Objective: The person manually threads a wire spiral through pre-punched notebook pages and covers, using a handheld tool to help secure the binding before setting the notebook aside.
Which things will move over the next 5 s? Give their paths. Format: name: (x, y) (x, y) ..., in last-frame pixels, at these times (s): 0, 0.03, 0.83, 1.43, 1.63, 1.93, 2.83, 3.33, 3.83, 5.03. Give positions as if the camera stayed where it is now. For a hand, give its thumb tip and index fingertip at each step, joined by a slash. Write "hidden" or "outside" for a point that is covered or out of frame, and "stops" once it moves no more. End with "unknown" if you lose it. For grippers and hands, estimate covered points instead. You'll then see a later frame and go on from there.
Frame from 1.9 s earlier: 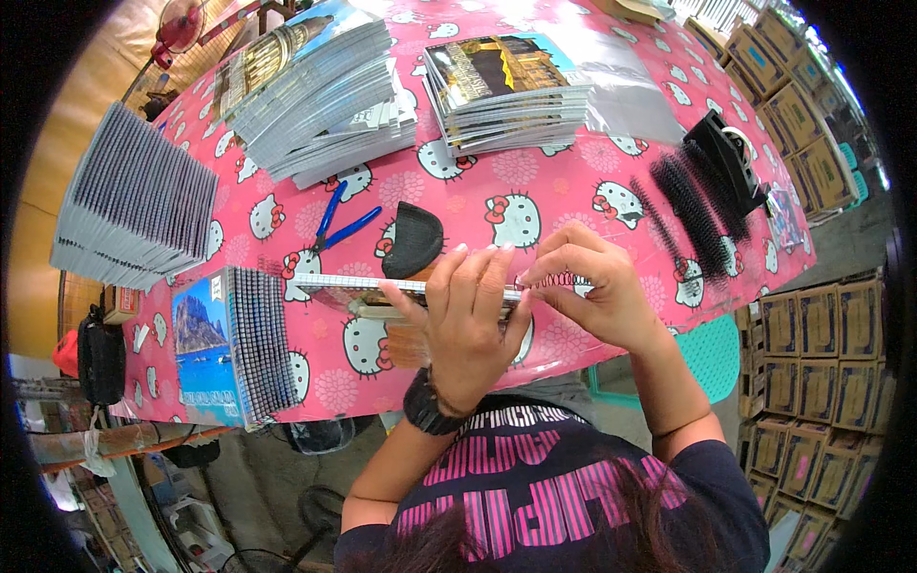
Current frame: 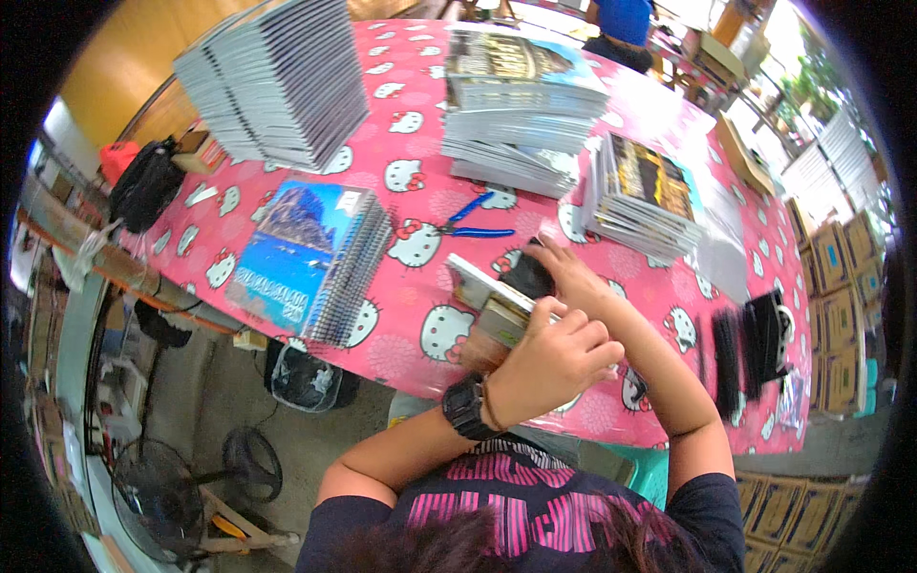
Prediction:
black rubber pad tool: (527, 272) (527, 272) (617, 310) (636, 336) (623, 327) (631, 340) (597, 303) (581, 292) (565, 278) (564, 280)
castle-cover notebook: (516, 304) (519, 301) (512, 298) (521, 324) (523, 323) (519, 320) (547, 329) (554, 327) (558, 331) (561, 338)
black wire spiral: (635, 387) (637, 383) (661, 386) (643, 400) (644, 403) (651, 392) (623, 362) (604, 351) (586, 339) (587, 318)
left hand: (613, 372)/(606, 359) (610, 372)/(605, 358) (609, 363)/(611, 331) (565, 354)/(570, 331) (569, 356)/(575, 318) (569, 357)/(574, 288) (498, 297)/(475, 249) (491, 291)/(477, 252) (484, 292)/(480, 264) (573, 329)/(573, 312)
right hand: (537, 299)/(533, 246) (536, 298)/(529, 250) (631, 325)/(614, 298) (661, 370)/(616, 342) (641, 361)/(610, 335) (651, 355)/(612, 334) (610, 323)/(588, 310) (611, 311)/(578, 299) (595, 297)/(558, 287) (577, 334)/(589, 304)

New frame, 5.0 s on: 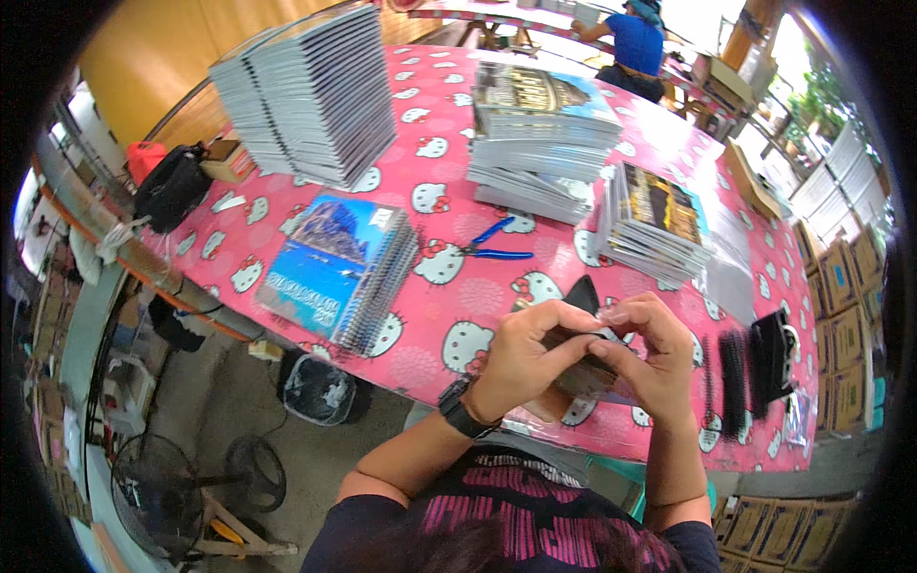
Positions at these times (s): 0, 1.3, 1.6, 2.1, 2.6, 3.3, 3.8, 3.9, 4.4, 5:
castle-cover notebook: (580, 351) (316, 259) (331, 250) stops
castle-cover notebook: (662, 205) (654, 203) (671, 210) (600, 325) (526, 328) (561, 334) (549, 327) (547, 327) (550, 323) (543, 320)
black wire spiral: (605, 334) (349, 276) (364, 268) stops
black wire spiral: hidden hidden hidden hidden (712, 363) (727, 339) (658, 383) (658, 381) (656, 379) (650, 368)
left hand: (592, 340)/(592, 324) (291, 261)/(270, 241) (365, 248)/(323, 203) (529, 288)/(532, 266) (482, 283)/(472, 252) (616, 377)/(616, 316) (618, 372)/(629, 343) (620, 371)/(629, 341) (605, 365)/(618, 353) (620, 369)/(627, 356)
right hand: (596, 343)/(607, 315) (699, 231)/(708, 236) (720, 232)/(726, 236) (635, 381)/(652, 365) (703, 360)/(713, 354) (725, 345)/(728, 320) (645, 384)/(644, 366) (644, 380)/(642, 363) (639, 380)/(633, 360) (645, 370)/(636, 358)

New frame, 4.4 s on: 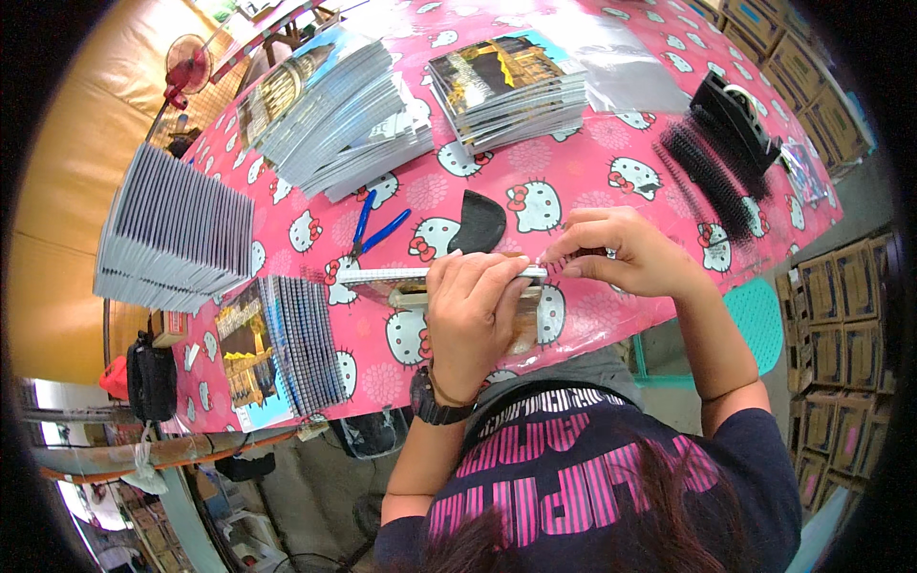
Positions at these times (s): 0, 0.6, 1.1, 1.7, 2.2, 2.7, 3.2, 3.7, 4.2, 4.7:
black rubber pad tool: (479, 223) (479, 223) (479, 223) (479, 223) (479, 223) (479, 223) (473, 229) (538, 223) (551, 240) (570, 276)
castle-cover notebook: (437, 279) (430, 281) (431, 296) (433, 303) (435, 300) (441, 287) (433, 283) (442, 274) stops
black wire spiral: (587, 258) (578, 247) (579, 277) (584, 290) (610, 268) (611, 282) (599, 297) (598, 314) (616, 299) (629, 304)
left hand: (521, 280)/(521, 262) (538, 274)/(533, 259) (520, 304)/(522, 298) (515, 322)/(523, 313) (514, 313)/(519, 305) (538, 287)/(531, 277) (552, 298)/(540, 272) (563, 316)/(547, 289) (553, 305)/(538, 287) (525, 297)/(506, 265)
right hand: (568, 272)/(547, 255) (573, 253)/(557, 245) (568, 293)/(548, 275) (562, 304)/(543, 291) (566, 305)/(549, 290) (563, 270)/(532, 225) (492, 256)/(468, 216) (543, 256)/(538, 212) (568, 249)/(546, 232) (601, 277)/(556, 263)

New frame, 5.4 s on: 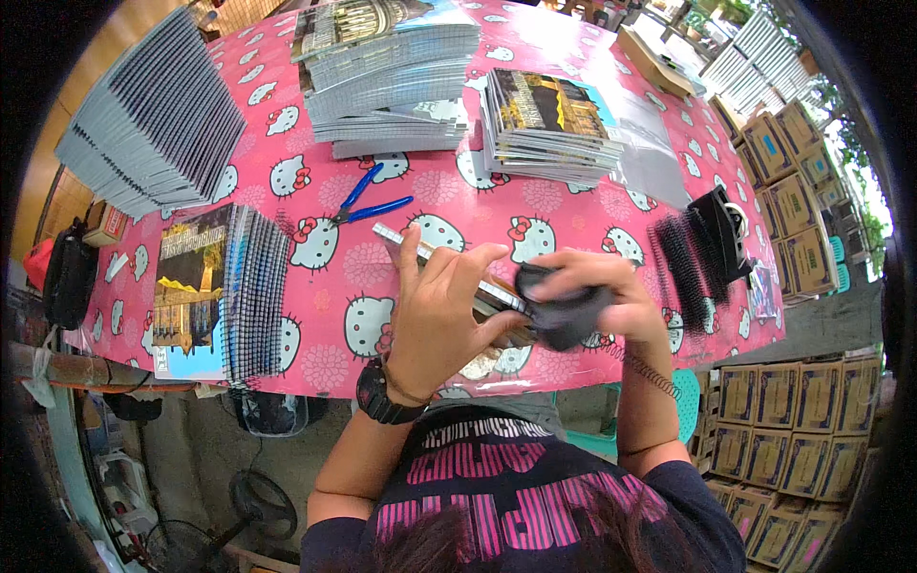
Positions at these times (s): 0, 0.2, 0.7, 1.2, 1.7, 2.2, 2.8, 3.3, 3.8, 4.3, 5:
black rubber pad tool: (563, 305) (568, 284) (538, 274) (524, 263) (498, 244) (479, 230) (489, 231) stops
castle-cover notebook: (458, 279) (470, 284) (477, 280) (483, 283) (492, 285) (496, 279) (515, 287) (521, 295) (445, 268) (87, 338) (202, 293)
black wire spiral: (602, 344) (584, 331) (563, 317) (544, 312) (531, 297) (519, 288) (526, 290) (521, 262) (407, 237) (84, 401) (160, 291)
left hand: (517, 320)/(502, 252) (492, 302)/(472, 240) (493, 299)/(475, 229) (441, 259)/(389, 199) (432, 255)/(401, 210) (429, 256)/(408, 213) (439, 254)/(425, 215) (523, 271)/(513, 246) (452, 227)/(381, 183) (74, 350)/(59, 344) (146, 348)/(150, 320)
right hand: (588, 305)/(542, 279) (588, 301)/(540, 281) (552, 277)/(515, 261) (537, 256)/(511, 243) (518, 243)/(498, 232) (503, 239)/(478, 231) (497, 230)/(496, 194) (536, 273)/(537, 236) (453, 231)/(429, 168) unknown

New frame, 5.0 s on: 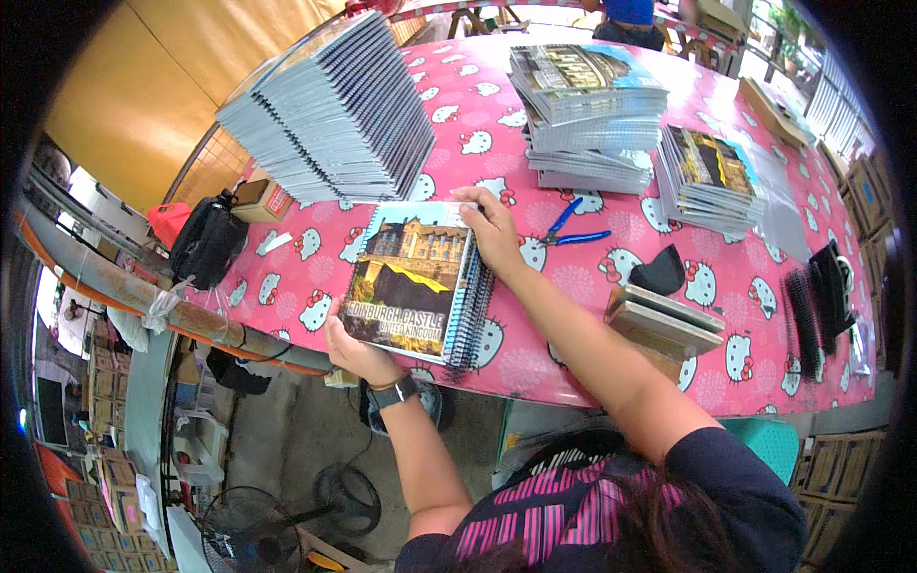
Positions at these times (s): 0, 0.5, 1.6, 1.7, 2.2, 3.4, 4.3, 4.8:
castle-cover notebook: (712, 160) (712, 160) (637, 301) (603, 306) (584, 310) (589, 314) stops
black wire spiral: hidden hidden hidden hidden (786, 320) (738, 342) (738, 344) (744, 357)
left hand: (327, 319)/(335, 295) (291, 350)/(275, 329) (630, 293)/(642, 268) (597, 295)/(596, 264) (559, 256)/(562, 241) (694, 339)/(703, 331) (695, 345)/(705, 335) (713, 346)/(721, 324)
right hand: (461, 208)/(456, 191) (707, 176)/(707, 148) (703, 353)/(707, 337) (695, 358)/(704, 329) (782, 303)/(787, 298) (728, 350)/(726, 329) (731, 349)/(735, 347) (735, 332)/(730, 301)

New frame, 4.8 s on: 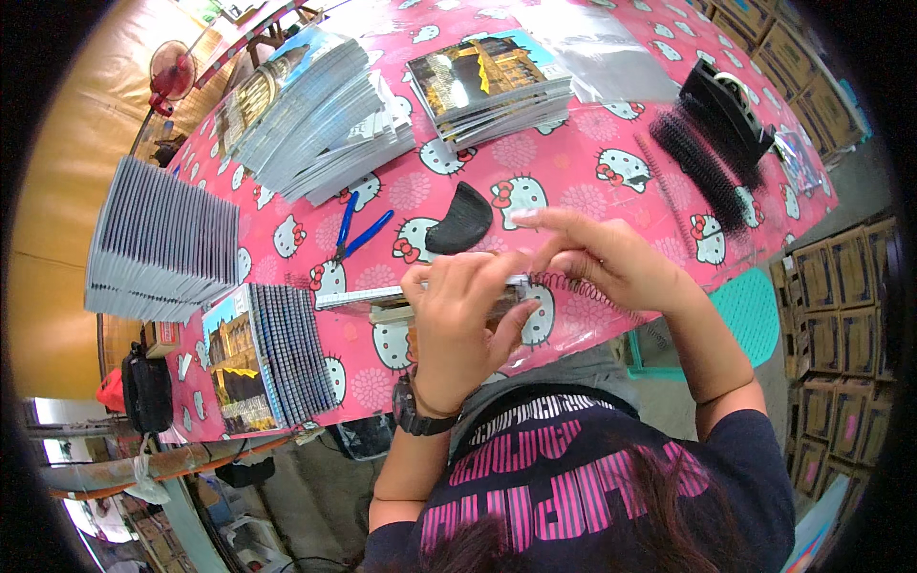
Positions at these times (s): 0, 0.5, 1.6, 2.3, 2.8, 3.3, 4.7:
black rubber pad tool: (461, 219) (460, 223) (518, 250) (499, 238) (482, 235) (469, 229) (415, 214)
castle-cover notebook: (418, 295) (417, 283) (433, 269) (432, 272) (436, 272) (455, 265) (473, 260)
black wire spiral: (580, 289) (574, 294) (579, 292) (583, 291) (553, 277) (533, 270) (494, 251)
left hand: (525, 295)/(518, 269) (547, 295)/(535, 271) (508, 292)/(490, 264) (489, 290)/(450, 236) (491, 284)/(422, 214) (417, 265)/(357, 226) (414, 258)/(378, 222)
right hand: (550, 265)/(523, 230) (481, 240)/(460, 204) (593, 259)/(548, 253) (532, 243)/(523, 230) (507, 241)/(504, 225) (511, 229)/(489, 221) (446, 205)/(435, 202)

